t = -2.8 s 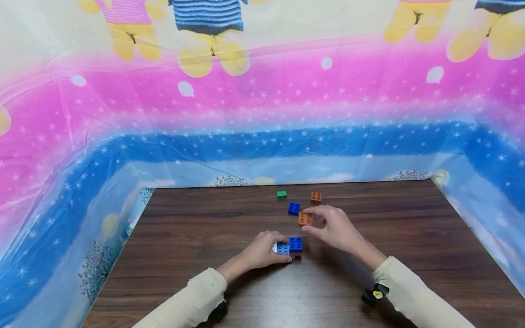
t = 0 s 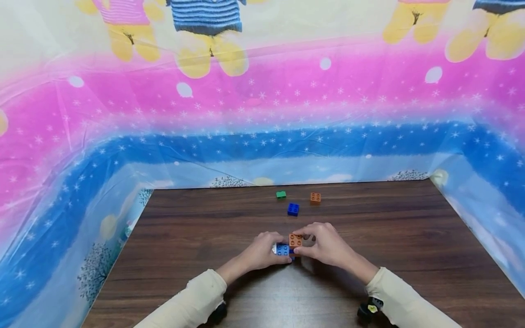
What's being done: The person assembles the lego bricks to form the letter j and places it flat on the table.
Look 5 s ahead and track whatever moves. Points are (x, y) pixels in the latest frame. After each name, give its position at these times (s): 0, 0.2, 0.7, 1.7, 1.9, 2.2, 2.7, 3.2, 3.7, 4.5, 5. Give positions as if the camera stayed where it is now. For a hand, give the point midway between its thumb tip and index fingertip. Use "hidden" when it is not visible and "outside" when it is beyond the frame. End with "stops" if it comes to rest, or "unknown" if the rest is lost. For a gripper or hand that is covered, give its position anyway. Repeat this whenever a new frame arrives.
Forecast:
right hand: (287, 239) (287, 239) (287, 240) (289, 228) (292, 223) (296, 215) (304, 203) (309, 195) stops

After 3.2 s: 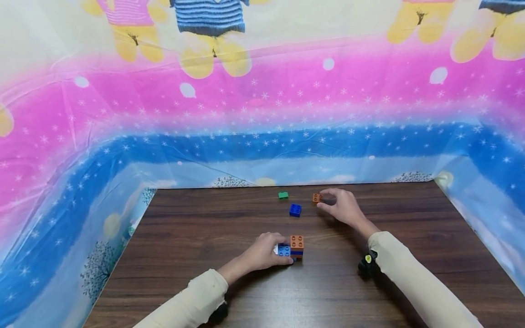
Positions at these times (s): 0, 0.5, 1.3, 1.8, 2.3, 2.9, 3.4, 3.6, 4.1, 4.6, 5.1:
orange square lego brick: (317, 198) (317, 198) (317, 198) (318, 199) (317, 198) (313, 206) (305, 220) (303, 224) (299, 234) stops
right hand: (311, 196) (311, 197) (309, 197) (309, 197) (308, 197) (303, 205) (296, 218) (294, 222) (289, 231) stops

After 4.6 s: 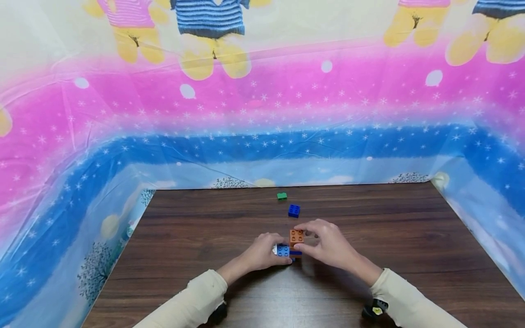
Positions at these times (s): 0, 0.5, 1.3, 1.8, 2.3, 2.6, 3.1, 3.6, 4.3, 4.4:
right hand: (287, 234) (287, 235) (288, 235) (288, 236) (288, 236) (287, 236) (288, 230) (292, 217) (291, 208) (290, 207)

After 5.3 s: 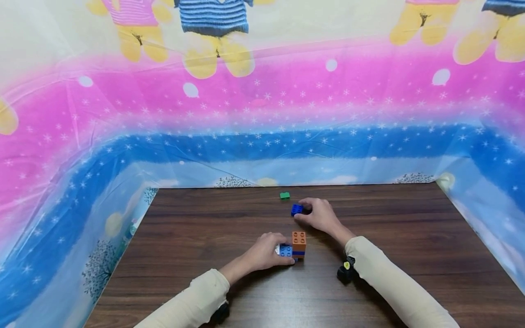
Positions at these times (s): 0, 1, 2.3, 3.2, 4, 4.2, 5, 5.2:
dark blue square lego brick: (297, 210) (299, 210) (302, 213) (302, 221) (301, 232) stops
right hand: (290, 206) (292, 208) (296, 211) (296, 218) (294, 229) stops

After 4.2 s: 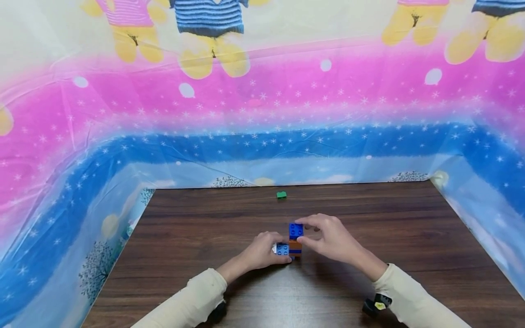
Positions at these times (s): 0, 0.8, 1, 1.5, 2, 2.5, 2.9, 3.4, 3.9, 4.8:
left hand: (285, 247) (285, 247) (286, 248) (285, 247) (285, 247) (286, 247) (285, 247) (285, 247) (280, 245) (270, 245)

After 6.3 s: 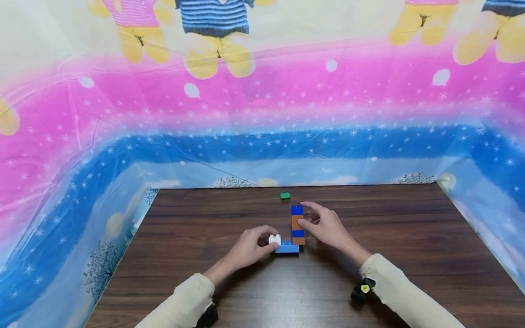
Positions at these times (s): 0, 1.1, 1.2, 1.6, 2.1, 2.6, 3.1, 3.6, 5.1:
small green lego brick: (285, 196) (285, 196) (285, 196) (285, 196) (285, 196) (285, 196) (285, 196) (285, 196) (293, 203)
right hand: (293, 209) (292, 208) (292, 209) (292, 210) (291, 211) (295, 203) (290, 192) (282, 191) (289, 200)

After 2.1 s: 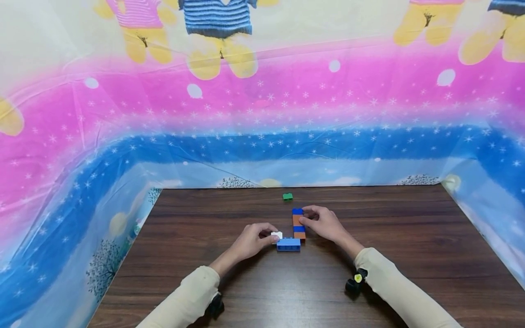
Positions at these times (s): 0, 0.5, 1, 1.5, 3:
small green lego brick: (287, 197) (287, 197) (287, 197) (287, 197) (296, 204)
right hand: (294, 212) (297, 204) (293, 193) (284, 192) (291, 200)

